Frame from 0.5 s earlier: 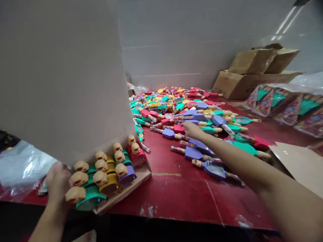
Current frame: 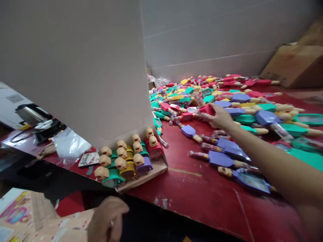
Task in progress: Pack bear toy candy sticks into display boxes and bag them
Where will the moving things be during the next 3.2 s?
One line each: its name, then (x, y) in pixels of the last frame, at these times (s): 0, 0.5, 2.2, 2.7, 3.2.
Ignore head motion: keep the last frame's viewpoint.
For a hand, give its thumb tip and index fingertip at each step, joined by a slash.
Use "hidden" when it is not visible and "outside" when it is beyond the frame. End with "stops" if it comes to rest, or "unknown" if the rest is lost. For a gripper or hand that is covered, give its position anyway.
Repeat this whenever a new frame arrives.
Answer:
pink bear-print display box: (126, 153) (126, 153) (117, 163) (145, 198) (139, 156)
red bear toy candy stick: (207, 110) (203, 180) (156, 157) hidden hidden
left hand: (116, 211)/(124, 210) (187, 200)/(181, 188) (23, 116)/(69, 106) (116, 237)/(111, 204) (120, 183)/(115, 191)

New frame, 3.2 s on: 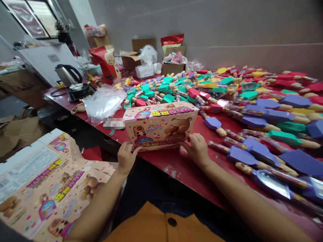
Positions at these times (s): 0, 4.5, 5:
pink bear-print display box: (160, 128) (191, 139) (191, 139)

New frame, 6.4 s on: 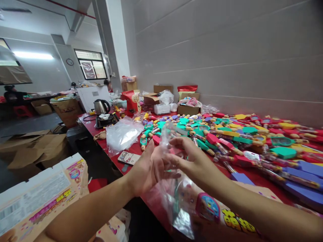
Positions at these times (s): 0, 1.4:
clear plastic bag: (173, 182) (239, 105)
left hand: (160, 142)/(179, 149) (185, 133)/(185, 137)
right hand: (167, 154)/(168, 146) (270, 159)/(287, 174)

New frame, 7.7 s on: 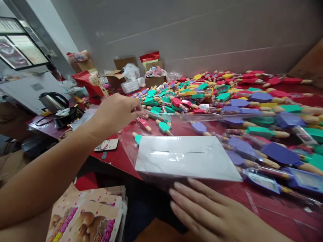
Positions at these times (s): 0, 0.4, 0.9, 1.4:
pink bear-print display box: (184, 161) (187, 154) (172, 157) (175, 158)
clear plastic bag: (182, 141) (185, 138) (171, 151) (175, 152)
left hand: (144, 114)/(142, 112) (145, 154)/(145, 145) (147, 185)/(149, 185) (148, 183)/(149, 185)
right hand: (187, 218)/(166, 200) (164, 168)/(159, 152) (222, 133)/(203, 134) (235, 109)/(224, 117)

